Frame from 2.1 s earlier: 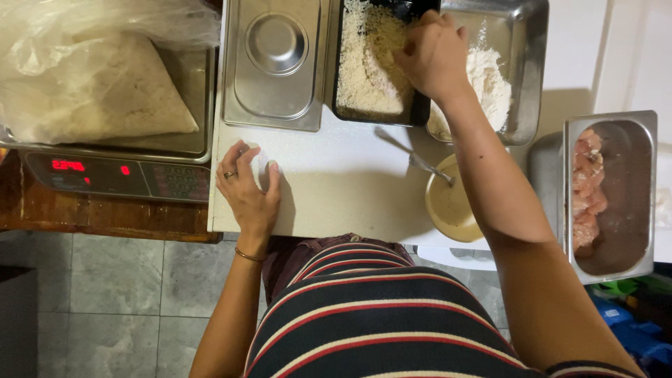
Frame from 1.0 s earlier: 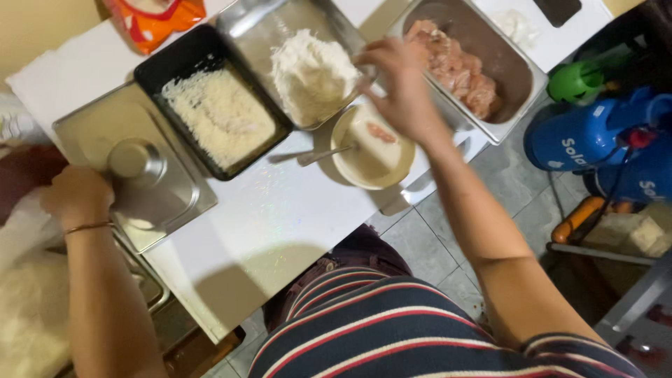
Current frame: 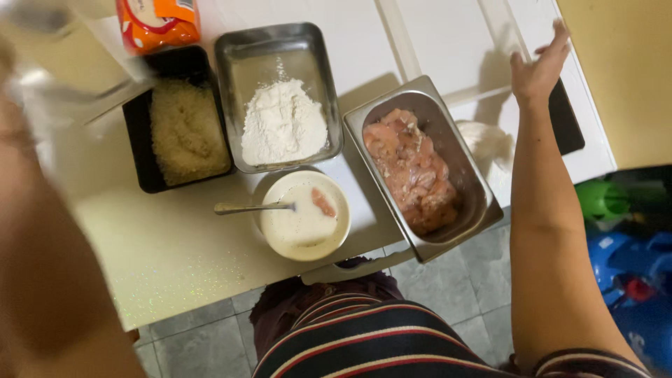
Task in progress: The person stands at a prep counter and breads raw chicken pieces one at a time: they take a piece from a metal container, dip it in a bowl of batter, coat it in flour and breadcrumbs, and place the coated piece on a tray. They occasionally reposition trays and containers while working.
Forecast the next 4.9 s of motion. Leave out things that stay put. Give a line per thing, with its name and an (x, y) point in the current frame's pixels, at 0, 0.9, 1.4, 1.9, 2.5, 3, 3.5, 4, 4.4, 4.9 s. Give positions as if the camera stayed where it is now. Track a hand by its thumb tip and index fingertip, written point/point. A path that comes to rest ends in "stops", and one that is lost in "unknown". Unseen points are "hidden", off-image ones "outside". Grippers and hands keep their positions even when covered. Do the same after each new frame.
steel pan lid: (161, 94) (375, 42) (354, 61) stops
clear plastic tray: (457, 44) (487, 2) (118, 143) (67, 168) outside stops
breaded chicken strip: (191, 128) (191, 128) (204, 127) (217, 127) (197, 120) (188, 143) (207, 124) (205, 132) (212, 134) (220, 137)
right hand: (516, 53)/(556, 16) (544, 54)/(568, 18) (261, 136)/(262, 65) (225, 132)/(234, 124) (216, 121)/(224, 115) (208, 151)/(209, 140) (222, 123)/(219, 121) (215, 127)/(219, 121) (228, 109)/(213, 107) (228, 139)/(244, 128)

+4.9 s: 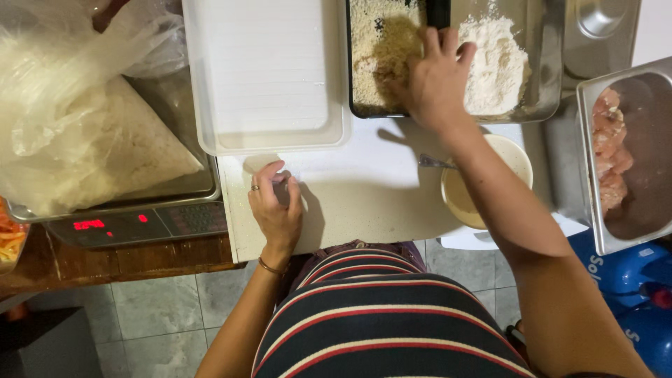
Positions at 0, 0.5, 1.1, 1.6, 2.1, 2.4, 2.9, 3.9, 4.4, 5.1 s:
breaded chicken strip: (391, 76) hidden hidden (394, 39) (395, 18) (395, 3) hidden hidden (397, 21) (385, 31)
right hand: (392, 79)/(417, 71) (412, 54)/(420, 31) (375, 35)/(393, 27) (419, 65)/(426, 40) (367, 6)/outside (400, 21)/(420, 8) (381, 18)/(400, 12) (393, 13)/(395, 1) (400, 45)/(414, 16) (381, 24)/(395, 24)

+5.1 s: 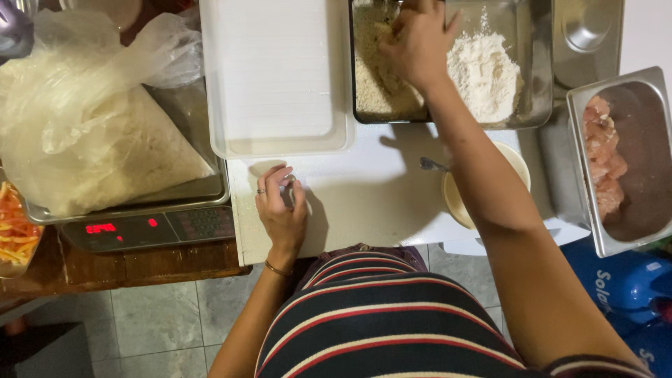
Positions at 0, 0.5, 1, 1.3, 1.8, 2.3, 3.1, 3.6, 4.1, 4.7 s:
breaded chicken strip: (386, 47) (395, 66) (401, 22) (396, 59) (388, 42) (400, 55) (398, 60) (390, 47) (393, 57) (390, 15)
right hand: (383, 40)/(395, 40) (393, 62)/(404, 54) (399, 36)/(414, 29) (415, 75)/(422, 59) (382, 25)/(398, 17) (403, 60)/(413, 41) (413, 81)/(423, 79) (388, 37)/(399, 37) (407, 63)/(409, 50) (392, 21)/(408, 9)

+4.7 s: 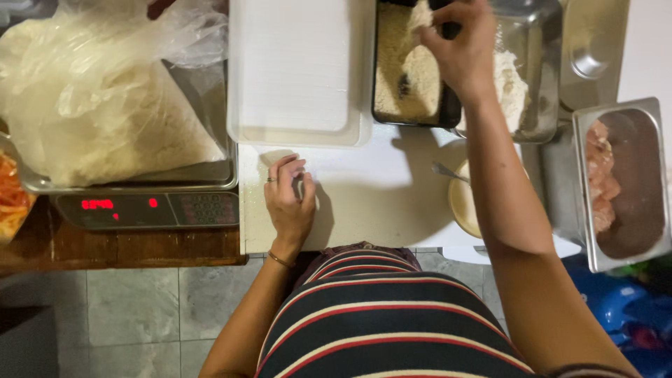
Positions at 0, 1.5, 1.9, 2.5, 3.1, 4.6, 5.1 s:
breaded chicken strip: (419, 23) (266, 129) stops
raw chicken piece: hidden hidden hidden hidden (552, 137) (566, 135) (608, 157)
left hand: (305, 177)/(301, 165) (70, 305)/(67, 303) unknown

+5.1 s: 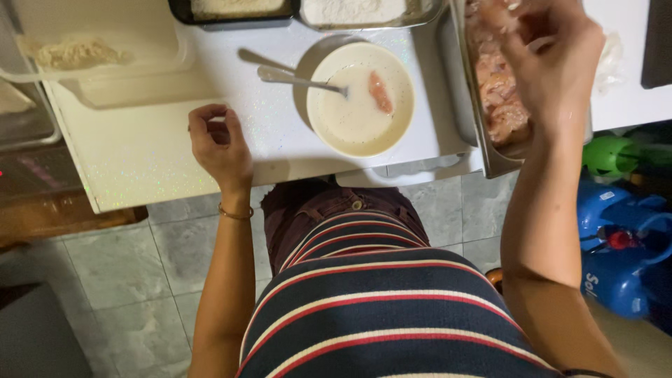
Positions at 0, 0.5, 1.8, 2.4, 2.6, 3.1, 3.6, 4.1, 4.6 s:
raw chicken piece: (496, 17) (362, 113) (363, 118) (345, 115) (348, 113) (362, 113) outside outside outside
left hand: (231, 110)/(223, 110) (234, 111)/(227, 108) (235, 111)/(230, 107) (229, 111)/(224, 108) (230, 112)/(224, 109) (238, 115)/(233, 113) (250, 118)/(244, 114) stops
right hand: (495, 33)/(510, 26) (382, 107)/(385, 88) (380, 118)/(376, 98) (358, 117)/(362, 109) (363, 113)/(367, 106) (374, 112)/(378, 101) outside outside outside

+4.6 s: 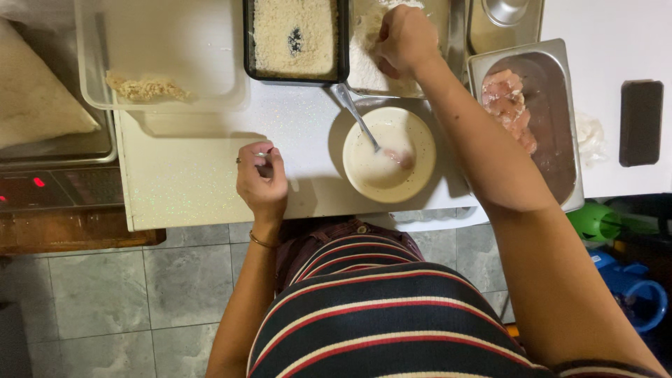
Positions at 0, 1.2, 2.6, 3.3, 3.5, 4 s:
raw chicken piece: (386, 63) (401, 37) (397, 26) (398, 33) (415, 97) (375, 163)
right hand: (381, 47)/(386, 39) (404, 40)/(420, 34) (399, 43)/(412, 23) (402, 38)/(409, 32) (410, 98)/(417, 89) (377, 179)/(382, 166)

